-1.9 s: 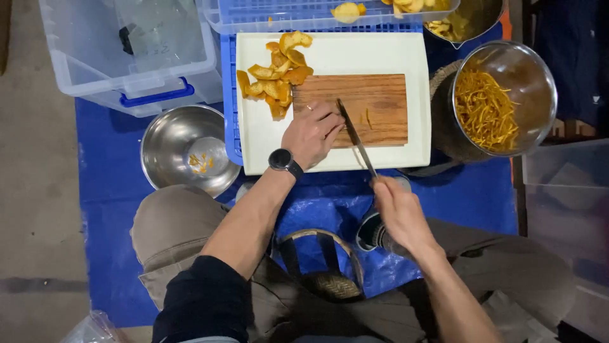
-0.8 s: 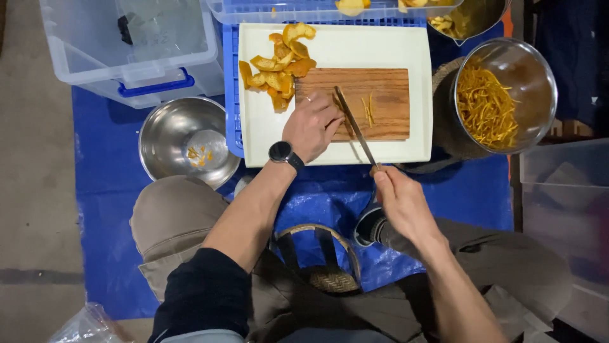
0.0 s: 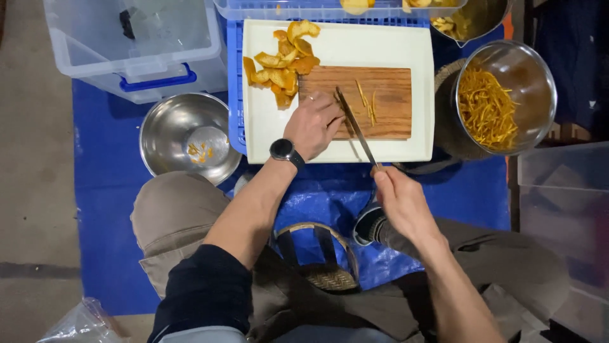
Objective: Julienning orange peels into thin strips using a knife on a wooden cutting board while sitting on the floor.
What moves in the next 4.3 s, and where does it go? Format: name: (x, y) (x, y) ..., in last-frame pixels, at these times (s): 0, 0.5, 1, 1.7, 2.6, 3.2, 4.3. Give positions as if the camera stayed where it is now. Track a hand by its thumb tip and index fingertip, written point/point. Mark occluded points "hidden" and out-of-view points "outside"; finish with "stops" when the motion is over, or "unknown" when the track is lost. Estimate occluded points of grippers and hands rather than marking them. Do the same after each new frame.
knife with wooden handle: (364, 143) (368, 153) (363, 143) (381, 133) (387, 143) (380, 143) (374, 158)
pile of thin orange peel strips: (368, 105) (368, 105) (368, 105) (362, 107) (380, 102) stops
orange peel piece: hidden hidden hidden hidden hidden (278, 42) (344, 117)
left hand: (343, 113)/(338, 115) (346, 118)/(338, 119) (346, 116)/(339, 117) (351, 118)/(349, 112) (266, 71)/(279, 53) (275, 45)/(280, 39) (343, 117)/(342, 114)
right hand: (380, 174)/(371, 176) (377, 180)/(372, 180) (371, 174)/(366, 186) (390, 168)/(389, 165) (397, 170)/(385, 176) (395, 170)/(381, 174) (390, 187)/(379, 204)

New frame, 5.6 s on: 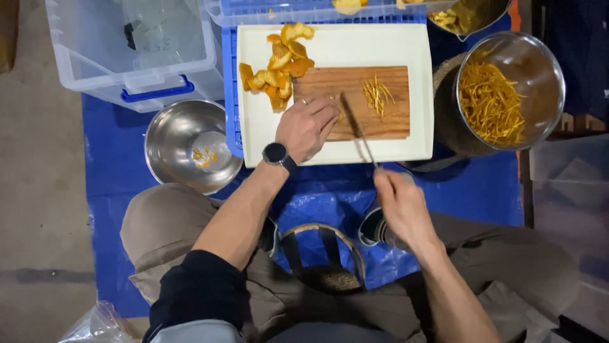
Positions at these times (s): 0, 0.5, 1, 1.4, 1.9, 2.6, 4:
knife with wooden handle: (366, 148) (358, 138) (360, 145) (351, 137) (357, 149) (355, 147) (360, 149)
orange peel piece: (340, 114) (340, 112) (340, 115) (338, 115) (338, 116) (336, 112) (331, 100)
right hand: (376, 180)/(373, 177) (367, 171)/(366, 176) (372, 176)/(367, 179) (360, 167)/(358, 177) (369, 174)/(363, 184) (364, 173)/(362, 187) (373, 178)/(371, 185)

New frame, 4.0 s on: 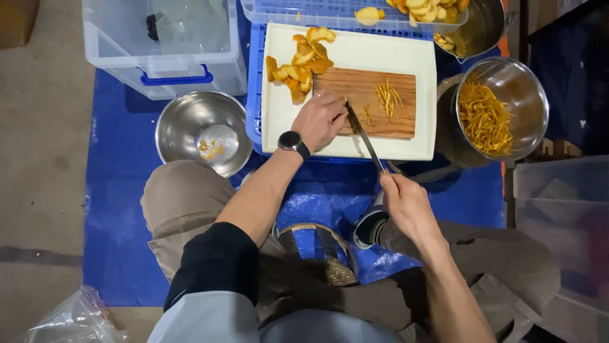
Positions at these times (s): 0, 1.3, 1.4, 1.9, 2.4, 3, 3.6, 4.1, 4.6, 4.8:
knife with wooden handle: (372, 153) (379, 148) (378, 145) (391, 149) (400, 150) (388, 140) (391, 146) (375, 146) (391, 154) (390, 154)
small stack of orange peel pieces: hidden hidden hidden hidden hidden hidden (292, 65) (345, 100) (357, 108) (358, 108)
left hand: (348, 114)/(344, 117) (359, 104)/(367, 104) (362, 102)/(371, 105) (300, 76)/(309, 69) (308, 76)/(306, 77) (301, 77)/(295, 80) (285, 72)/(291, 66) (344, 104)/(333, 107) (343, 104)/(344, 107) (344, 96)/(344, 95)
right hand: (384, 180)/(379, 187) (380, 168)/(392, 162) (378, 169)/(391, 162) (404, 167)/(390, 176) (408, 171)/(403, 188) (401, 163)/(401, 177) (401, 174)/(394, 183) (388, 174)/(376, 186) (398, 178)/(387, 197) (397, 178)/(388, 198)

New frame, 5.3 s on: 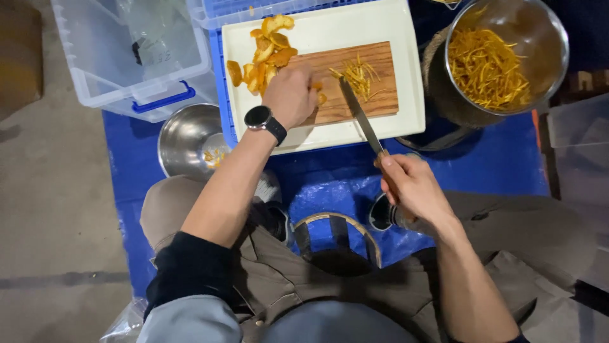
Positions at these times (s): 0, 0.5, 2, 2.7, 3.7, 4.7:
knife with wooden handle: (370, 133) (355, 132) (358, 136) (358, 136) (353, 133) (357, 122)
small stack of orange peel pieces: (319, 93) (327, 103) (324, 99) (327, 102) (332, 103) (332, 101)
left hand: (313, 93)/(312, 89) (327, 102)/(321, 97) (316, 104)/(320, 94) (319, 102)/(324, 92) (335, 99)/(331, 99) (335, 101)/(329, 102)
right hand: (384, 155)/(380, 187) (368, 152)/(366, 184) (372, 158)/(362, 169) (372, 157)/(369, 185) (365, 161)/(359, 166) (371, 150)/(365, 158)

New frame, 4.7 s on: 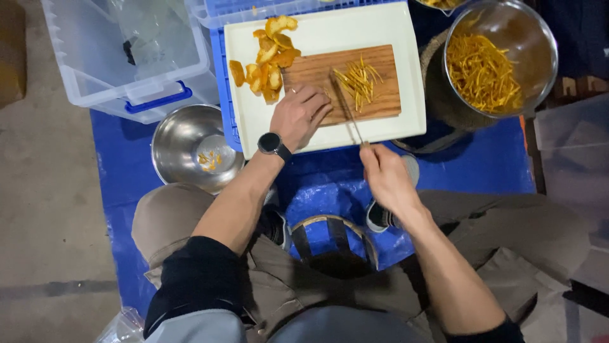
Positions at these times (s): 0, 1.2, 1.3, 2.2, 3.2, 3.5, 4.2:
knife with wooden handle: (354, 123) (343, 128) (341, 121) (338, 116) (346, 127) (353, 136) (354, 126)
left hand: (331, 102)/(326, 102) (330, 100)/(325, 100) (330, 102)/(326, 102) (330, 101)/(325, 101) (329, 102)/(324, 102) (327, 99)/(322, 97) (308, 87)/(312, 85)
right hand: (369, 151)/(361, 158) (357, 153)/(353, 169) (350, 148)/(351, 164) (351, 147)/(354, 167) (355, 152)/(360, 176) (365, 159)/(361, 167) (372, 156)/(365, 170)

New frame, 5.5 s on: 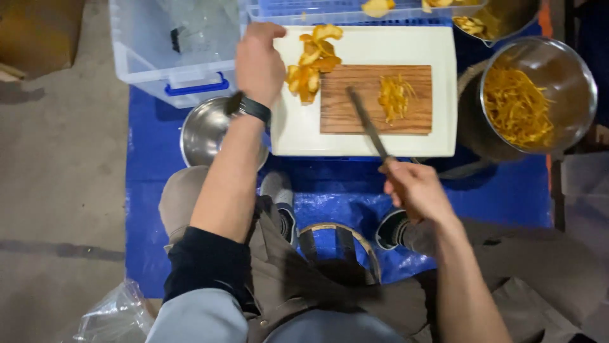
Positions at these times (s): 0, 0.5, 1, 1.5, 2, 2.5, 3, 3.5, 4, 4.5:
knife with wooden handle: (376, 140) (399, 132) (397, 130) (392, 136) (386, 144) (391, 142) (384, 148) (375, 133) (385, 146) (383, 139)
orange peel piece: hidden (300, 76) (307, 66) (354, 100) (362, 114) (371, 111) (369, 115) (369, 116) (370, 113) (370, 110)
left hand: (267, 56)/(285, 34) (299, 83)/(291, 76) (295, 76)/(304, 68) (339, 106)/(341, 94) (360, 109)/(358, 99) (369, 111)/(366, 110) (370, 112)/(368, 112) (370, 112)/(366, 112) (370, 110)/(367, 108) (369, 107)/(365, 106)
right hand: (391, 163)/(382, 175) (410, 157)/(397, 163) (407, 160)/(395, 166) (404, 166)/(393, 172) (398, 169)/(387, 187) (400, 166)/(393, 191) (392, 175)/(387, 178) (383, 160)/(381, 165) (398, 174)/(389, 179) (389, 167)/(384, 175)

